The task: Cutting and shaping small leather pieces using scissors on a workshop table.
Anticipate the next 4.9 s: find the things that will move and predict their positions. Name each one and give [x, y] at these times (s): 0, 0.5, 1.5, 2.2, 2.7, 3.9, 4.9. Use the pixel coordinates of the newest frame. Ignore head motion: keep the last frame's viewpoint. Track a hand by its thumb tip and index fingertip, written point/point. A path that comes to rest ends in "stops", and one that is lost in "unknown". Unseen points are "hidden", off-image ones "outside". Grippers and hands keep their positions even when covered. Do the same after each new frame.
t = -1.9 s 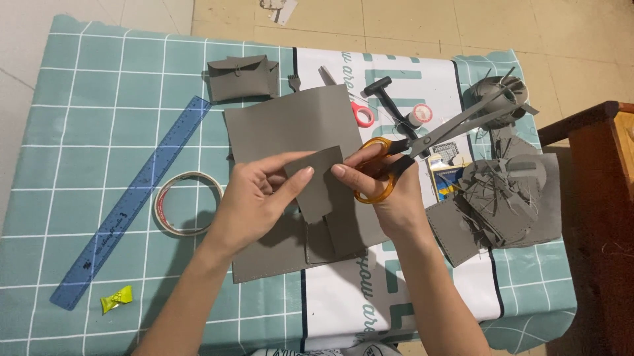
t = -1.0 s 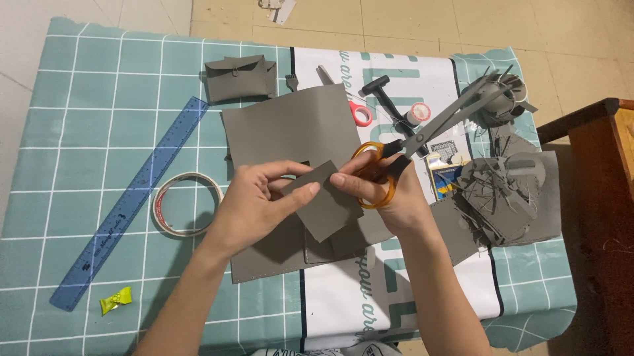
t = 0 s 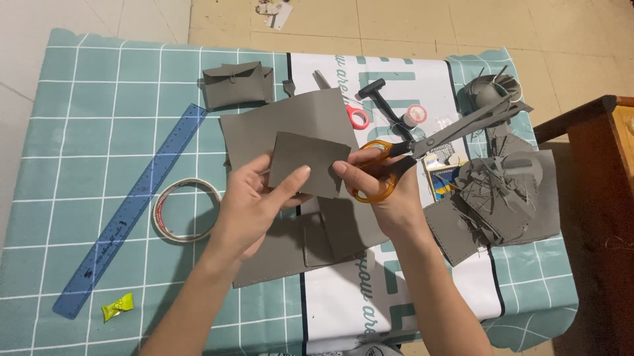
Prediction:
orange-handled scissors: [419, 148] [424, 145] [405, 161] [406, 167] [317, 173] [294, 180] [294, 179]
small square gray leather piece: [308, 165] [314, 154] [292, 160] [291, 163] [251, 135] [243, 143] [239, 143]
left hand: [311, 167]/[310, 156] [306, 161]/[317, 153] [311, 161]/[308, 170] [300, 164]/[283, 202] [260, 137]/[220, 186] [248, 144]/[255, 151] [243, 141]/[254, 138]
right hand: [337, 165]/[344, 162] [341, 157]/[346, 156] [320, 169]/[328, 166] [322, 169]/[323, 165] [326, 226]/[291, 236] [305, 223]/[296, 247] [303, 223]/[300, 241]

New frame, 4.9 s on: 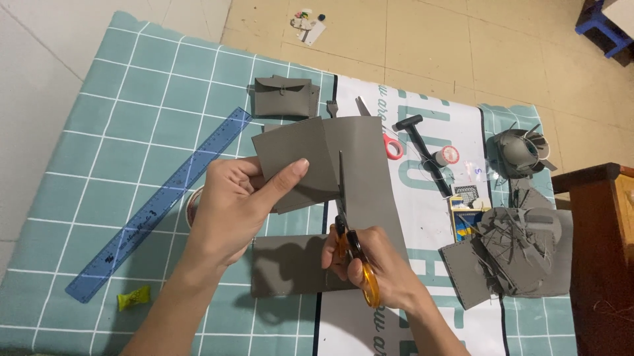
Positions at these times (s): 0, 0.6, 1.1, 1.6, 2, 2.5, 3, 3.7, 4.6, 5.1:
orange-handled scissors: [342, 209] [347, 208] [341, 208] [339, 209] [337, 208] [335, 208] [348, 202] [342, 203] [351, 208] [364, 208]
small square gray leather piece: [295, 165] [291, 158] [299, 165] [294, 163] [290, 162] [288, 161] [309, 175] [304, 174] [313, 181] [328, 192]
left hand: [302, 166]/[308, 162] [299, 160]/[293, 182] [305, 166]/[294, 196] [301, 165]/[305, 163] [298, 163]/[299, 160] [294, 164]/[297, 154] [315, 177]/[319, 180] [311, 175]/[314, 171] [320, 181]/[316, 199] [335, 193]/[292, 223]
right hand: [356, 260]/[331, 270] [351, 275]/[329, 264] [362, 272]/[332, 272] [360, 268]/[333, 278] [356, 262]/[349, 289] [335, 249]/[342, 286] [362, 257]/[335, 278] [345, 248]/[357, 285] [356, 244]/[345, 275] [376, 252]/[344, 273]

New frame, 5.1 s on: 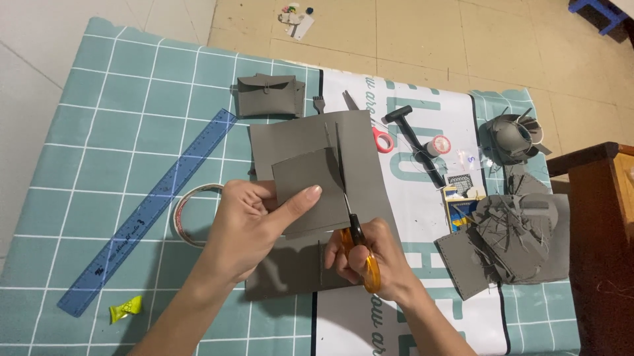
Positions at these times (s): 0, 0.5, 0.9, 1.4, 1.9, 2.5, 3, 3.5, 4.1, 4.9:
orange-handled scissors: [349, 206] [348, 210] [343, 208] [351, 206] [349, 205] [334, 205] [331, 206] [330, 206] [339, 210] [336, 211]
small square gray leather piece: [310, 191] [308, 192] [303, 189] [312, 196] [312, 193] [291, 178] [291, 179] [288, 180] [298, 186] [297, 187]
left hand: [318, 191]/[275, 225] [314, 192]/[282, 224] [310, 190]/[314, 196] [320, 196]/[299, 223] [318, 194]/[293, 224] [297, 177]/[262, 220] [298, 180]/[284, 210] [295, 180]/[297, 188] [306, 185]/[276, 223] [303, 188]/[297, 211]
right hand: [359, 251]/[333, 272] [359, 255]/[332, 272] [350, 252]/[342, 276] [345, 241]/[341, 276] [348, 243]/[339, 271] [354, 253]/[325, 273] [347, 260]/[328, 279] [328, 250]/[335, 282] [358, 258]/[328, 279] [338, 249]/[335, 279]

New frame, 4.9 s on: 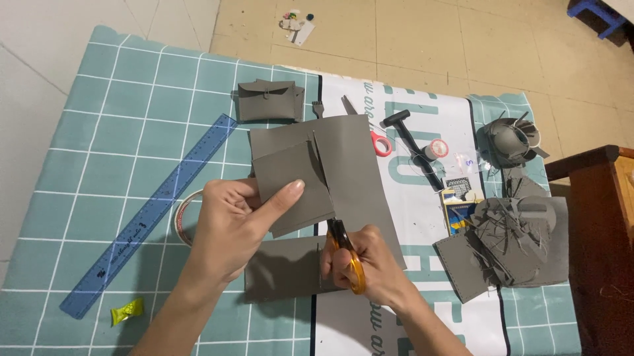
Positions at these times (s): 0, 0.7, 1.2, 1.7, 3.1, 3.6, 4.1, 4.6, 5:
orange-handled scissors: [333, 212] [342, 213] [352, 199] [409, 192] [395, 188] [362, 190] [438, 187] [441, 176] [425, 173]
small square gray leather piece: [294, 188] [304, 194] [300, 189] [307, 194] [296, 184] [276, 175] [322, 206] [332, 217] [326, 211]
left hand: [299, 189]/[294, 212] [310, 195]/[273, 230] [306, 191]/[283, 225] [314, 194]/[290, 229] [306, 175]/[300, 179] [290, 176]/[291, 173] [341, 203]/[314, 228] [344, 216]/[341, 222] [338, 209]/[328, 217]
right hand: [333, 249]/[332, 280] [345, 249]/[336, 279] [367, 242]/[338, 272] [336, 221]/[333, 214] [339, 212]/[327, 216] [329, 234]/[321, 226] [355, 204]/[356, 198] [363, 207]/[364, 200] [359, 214]/[357, 208]

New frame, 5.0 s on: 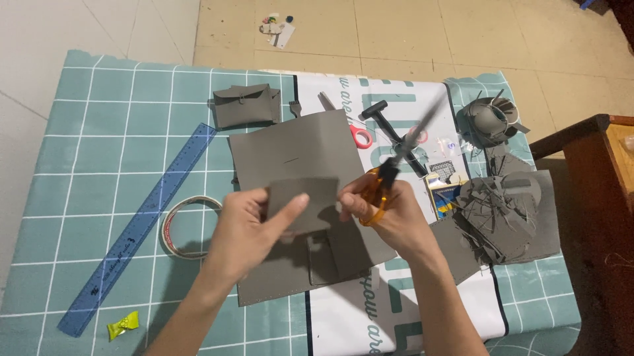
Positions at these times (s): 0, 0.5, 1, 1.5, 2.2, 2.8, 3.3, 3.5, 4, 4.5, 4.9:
orange-handled scissors: [398, 157] [327, 189] [388, 181] [413, 167] [403, 158] [411, 161] [370, 208] [357, 217] [402, 168] [413, 186] [427, 205]
small square gray leather piece: [304, 205] [248, 168] [281, 185] [312, 203] [316, 199] [322, 191] [314, 198] [311, 198] [314, 205] [316, 204] [334, 225]
left hand: [313, 200]/[306, 210] [250, 166]/[260, 173] [277, 182]/[286, 177] [318, 205]/[320, 196] [319, 192]/[311, 215] [314, 189]/[296, 194] [307, 170]/[301, 192] [306, 194]/[316, 209] [302, 194]/[306, 212] [319, 205]/[315, 206] [322, 242]/[330, 206]
right hand: [338, 204]/[337, 198] [340, 241]/[308, 238] [335, 215]/[328, 216] [336, 192]/[344, 186] [336, 183]/[341, 182] [338, 183]/[345, 183] [314, 228]/[318, 216] [311, 230]/[314, 218] [332, 198]/[339, 184] [334, 203]/[342, 188] [353, 209]/[346, 198]

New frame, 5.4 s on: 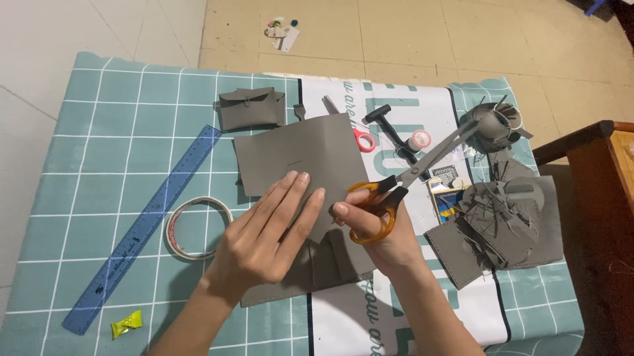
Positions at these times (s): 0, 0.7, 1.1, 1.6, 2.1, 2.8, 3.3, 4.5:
orange-handled scissors: [408, 176] [414, 180] [410, 179] [409, 179] [407, 183] [400, 182] [399, 192] [423, 218]
small square gray leather piece: [319, 206] [306, 180] [303, 179] [304, 180] [302, 179] [294, 216] [296, 221] [299, 211]
left hand: [305, 202]/[321, 193] [300, 190]/[300, 209] [299, 191]/[304, 197] [300, 190]/[305, 191] [303, 183]/[306, 187] [309, 209]/[319, 208] [318, 213]/[320, 225] [303, 206]/[295, 230]
right hand: [336, 207]/[339, 215] [332, 193]/[337, 198] [329, 193]/[333, 198] [330, 193]/[334, 196] [326, 194]/[330, 196] [325, 198]/[320, 187] [320, 209]/[319, 201] [344, 199]/[339, 187]

